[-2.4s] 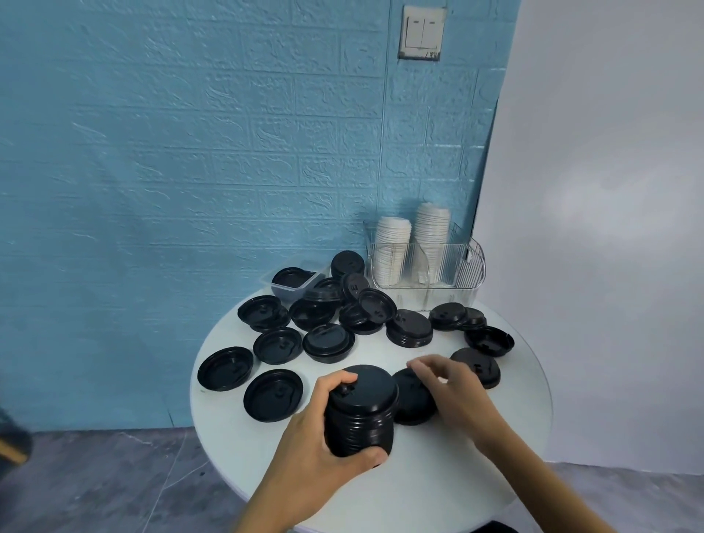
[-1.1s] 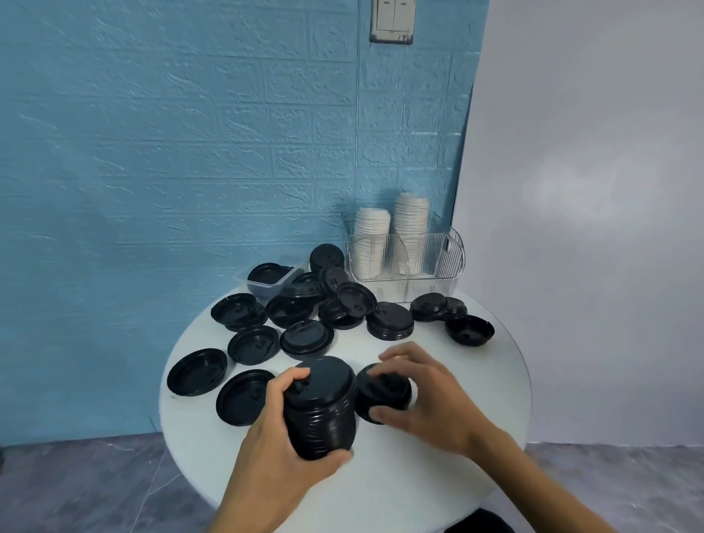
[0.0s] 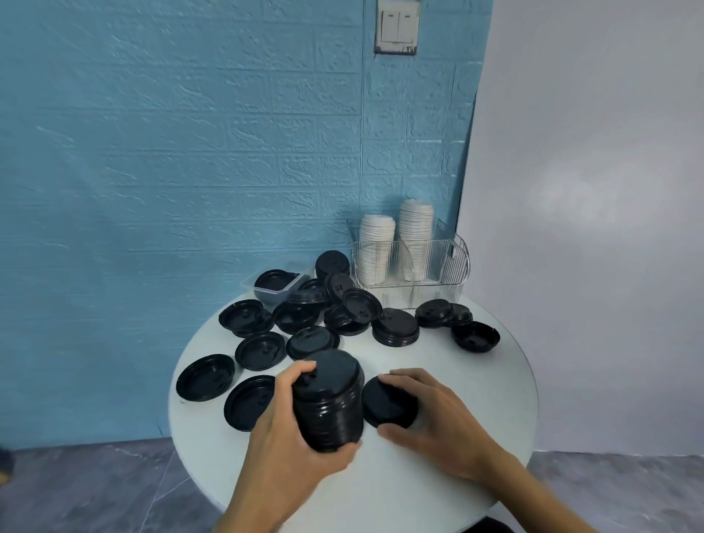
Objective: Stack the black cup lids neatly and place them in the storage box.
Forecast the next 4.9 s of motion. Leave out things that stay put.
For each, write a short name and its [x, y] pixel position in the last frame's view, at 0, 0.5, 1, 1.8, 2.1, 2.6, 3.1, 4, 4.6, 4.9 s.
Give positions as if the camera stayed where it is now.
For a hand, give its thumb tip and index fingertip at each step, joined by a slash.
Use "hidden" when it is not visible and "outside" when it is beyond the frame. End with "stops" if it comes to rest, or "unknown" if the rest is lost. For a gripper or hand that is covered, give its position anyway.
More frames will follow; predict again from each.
tall stack of black cup lids: [329, 400] [386, 369] [387, 377] [385, 377] [397, 288] [383, 239] [386, 249] [383, 258] [385, 265] [383, 270]
left hand: [362, 464]/[324, 367] [408, 423]/[379, 337] [409, 425]/[384, 338] [375, 351]/[363, 323] [385, 254]/[375, 236] [376, 213]/[365, 204] [375, 229]/[363, 216] [386, 250]/[359, 241] [382, 253]/[369, 240] [376, 253]/[380, 245]
right hand: [381, 429]/[378, 376] [382, 439]/[391, 351] [424, 335]/[395, 344] [395, 362]/[387, 356] [403, 264]/[407, 250] [390, 221]/[395, 214] [391, 237]/[399, 231] [390, 257]/[390, 245] [386, 260]/[384, 254] [383, 246]/[395, 248]

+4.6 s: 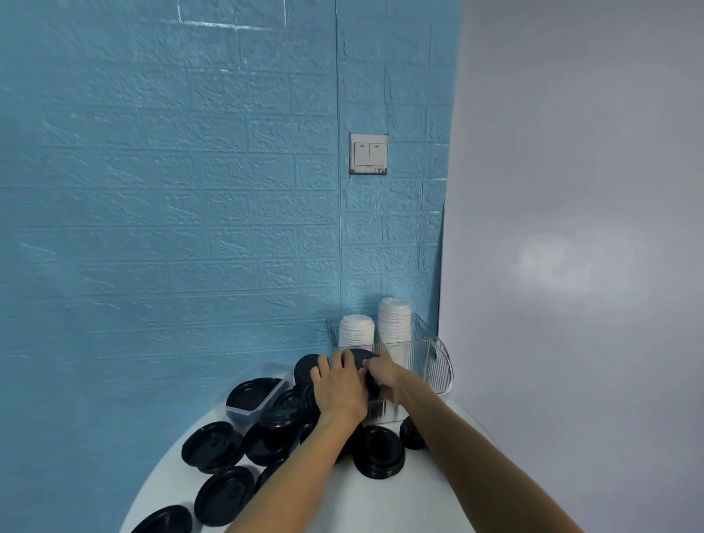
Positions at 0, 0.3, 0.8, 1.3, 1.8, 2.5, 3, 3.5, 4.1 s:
black cup lid: [165, 521] [165, 521] [165, 521] [165, 521] [165, 521] [165, 521] [165, 521] [192, 522] [284, 517]
left hand: [361, 365]/[349, 348] [355, 366]/[359, 354] [357, 373]/[357, 356] [346, 373]/[351, 343] [348, 374]/[351, 343] outside outside outside outside/[302, 532]
right hand: [367, 370]/[365, 362] [363, 356]/[376, 355] [370, 362]/[368, 364] [376, 362]/[367, 351] [379, 358]/[374, 340] outside/[336, 532] outside outside outside/[298, 519]

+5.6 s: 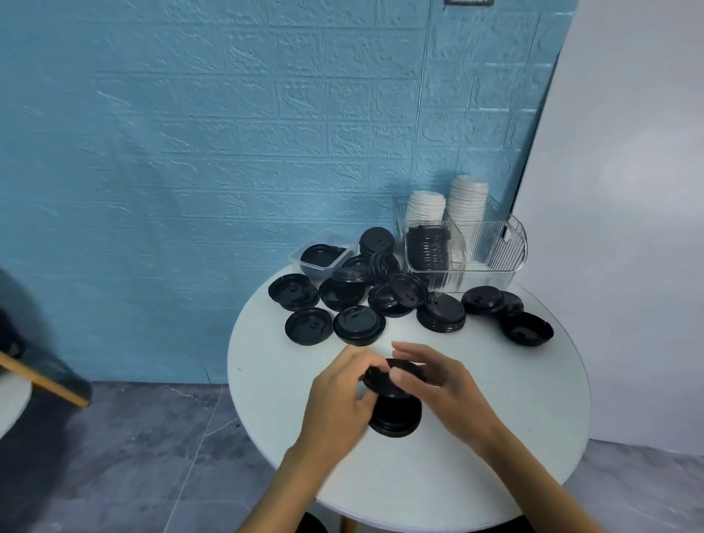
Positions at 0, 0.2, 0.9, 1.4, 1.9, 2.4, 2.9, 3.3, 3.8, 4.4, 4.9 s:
black cup lid: [393, 377] [395, 388] [386, 406] [384, 402] hidden hidden hidden hidden hidden hidden hidden
black cup lid: [359, 323] [359, 323] [359, 323] [352, 324] [394, 368] [383, 398] [382, 397] [383, 395] hidden hidden hidden
black cup lid: hidden hidden hidden hidden [370, 333] [370, 333] [370, 333] [387, 321] [383, 383] [379, 388] [378, 387]
short stack of black cup lids: hidden hidden [386, 411] [384, 406] [379, 405] [382, 403] [382, 402] [383, 400] [382, 388] stops
left hand: [380, 376]/[388, 366] [386, 426]/[386, 358] [402, 440]/[394, 377] [393, 430]/[389, 375] [398, 433]/[377, 370] [402, 438]/[390, 367] [394, 431]/[386, 379] [397, 431]/[387, 373] [398, 422]/[365, 338] [396, 418]/[379, 358] [396, 416]/[379, 358]
right hand: [391, 375]/[391, 347] [390, 403]/[393, 365] [392, 386]/[392, 371] [337, 334]/[358, 302] [384, 388]/[391, 345] [374, 418]/[380, 373] [388, 360]/[361, 339] [400, 333]/[393, 329] [403, 356]/[392, 356] [399, 314]/[407, 287] [412, 298]/[405, 289]

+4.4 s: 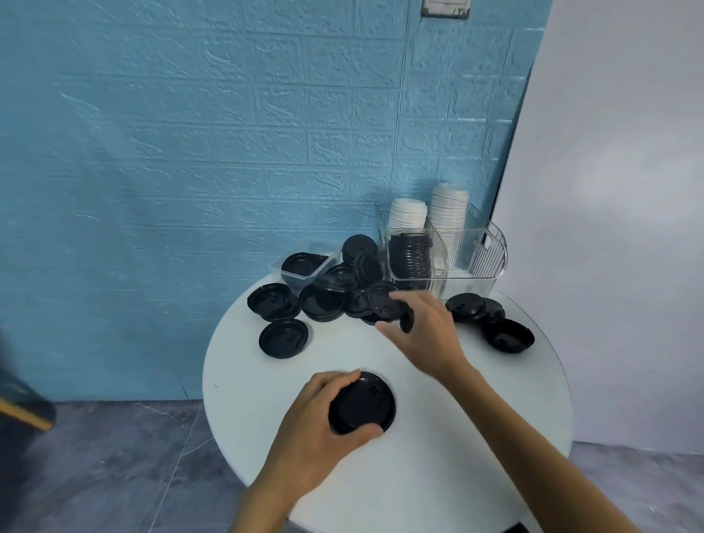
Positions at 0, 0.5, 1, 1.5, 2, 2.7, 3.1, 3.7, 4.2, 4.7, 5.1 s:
short stack of black cup lids: [362, 407] [361, 406] [356, 407] [361, 404] [369, 400] [365, 397] [357, 401] [352, 407] [358, 399] [354, 395] [345, 373]
black cup lid: [385, 300] [380, 300] [375, 394] [364, 391] [372, 386] [368, 383] [360, 387] hidden hidden hidden hidden
few nested black cup lids: [424, 320] [424, 320] [424, 320] [424, 320] [424, 320] [415, 336] [407, 370] [365, 372] [360, 382] [356, 385] hidden
black cup lid: hidden hidden hidden hidden hidden hidden hidden [411, 377] [411, 377] [404, 378] [391, 394]
left hand: [380, 434]/[362, 371] [380, 432]/[362, 371] [381, 437]/[348, 364] [385, 442]/[363, 373] [387, 429]/[369, 378] [378, 436]/[366, 374] [375, 441]/[359, 383] [379, 439]/[340, 366] [380, 436]/[357, 369] [374, 432]/[349, 377] [368, 412]/[342, 354]
right hand: [382, 324]/[390, 297] [395, 308]/[388, 298] [394, 373]/[380, 368] [377, 381]/[374, 374] [401, 342]/[403, 334] [404, 357]/[407, 327] [401, 392]/[403, 355] [360, 410]/[359, 367] [355, 425]/[351, 391] [388, 399]/[391, 345] [369, 420]/[376, 348]

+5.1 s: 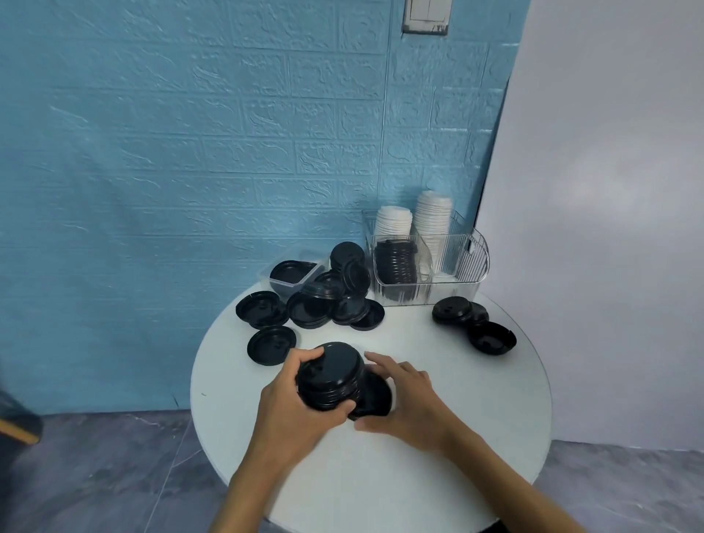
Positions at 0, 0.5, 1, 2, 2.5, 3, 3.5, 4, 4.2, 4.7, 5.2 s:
short stack of black cup lids: [331, 377] [351, 389] [354, 394] [354, 393] [355, 392] [356, 391] [356, 392] [356, 392] [354, 391] [344, 372] [376, 387]
black cup lid: [492, 337] [492, 337] [492, 337] [417, 394] [421, 397] [421, 397] [421, 397] [421, 397] hidden hidden hidden
black cup lid: [452, 311] [452, 311] [452, 311] [452, 311] [453, 314] [464, 307] [463, 312] [432, 387] [416, 397] [397, 396] hidden
left hand: [353, 415]/[328, 358] [370, 429]/[349, 367] [368, 433]/[351, 372] [371, 432]/[354, 368] [372, 430]/[352, 367] [374, 431]/[354, 365] [374, 431]/[354, 365] [373, 433]/[355, 364] [370, 431]/[354, 367] [363, 414]/[340, 353] [382, 425]/[373, 359]
right hand: [355, 423]/[362, 352] [351, 439]/[362, 355] [435, 356]/[443, 330] [417, 365]/[415, 370] [435, 321]/[456, 304] [446, 313]/[474, 293] [451, 321]/[465, 322] [414, 418]/[428, 362] [397, 425]/[409, 364] [382, 428]/[394, 363] [366, 432]/[387, 354]

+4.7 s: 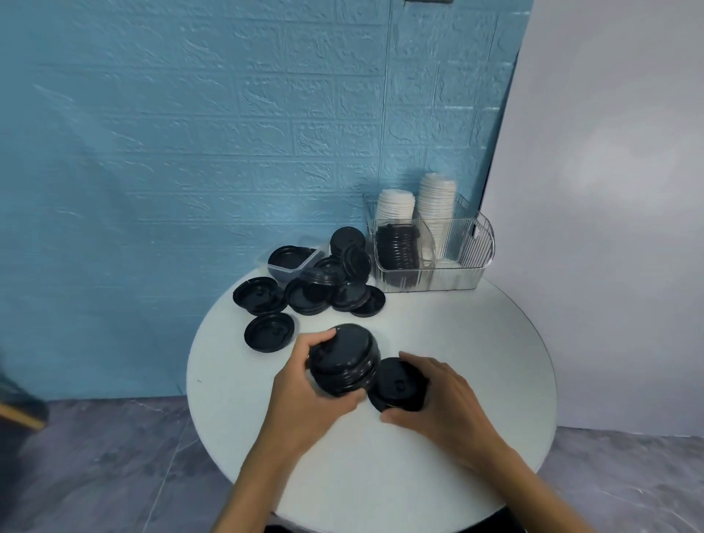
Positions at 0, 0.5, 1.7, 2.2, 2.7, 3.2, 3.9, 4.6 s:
short stack of black cup lids: [343, 360] [377, 375] [337, 396] stops
black cup lid: [269, 332] [269, 332] [262, 332] [301, 314] [374, 367] [379, 370] [379, 370] hidden
black cup lid: [350, 296] [350, 296] [350, 296] [350, 296] [350, 296] [352, 296] [380, 350] [383, 368]
left hand: [363, 403]/[339, 341] [382, 414]/[373, 346] [354, 434]/[331, 367] [354, 432]/[334, 366] [355, 433]/[333, 364] [354, 434]/[335, 365] [355, 435]/[339, 365] [355, 436]/[340, 368]
right hand: [383, 417]/[395, 351] [366, 421]/[388, 341] [271, 358]/[260, 322] [318, 318]/[320, 320] [385, 348]/[379, 347] [343, 309]/[354, 281] [380, 381]/[377, 342] [379, 398]/[381, 369]

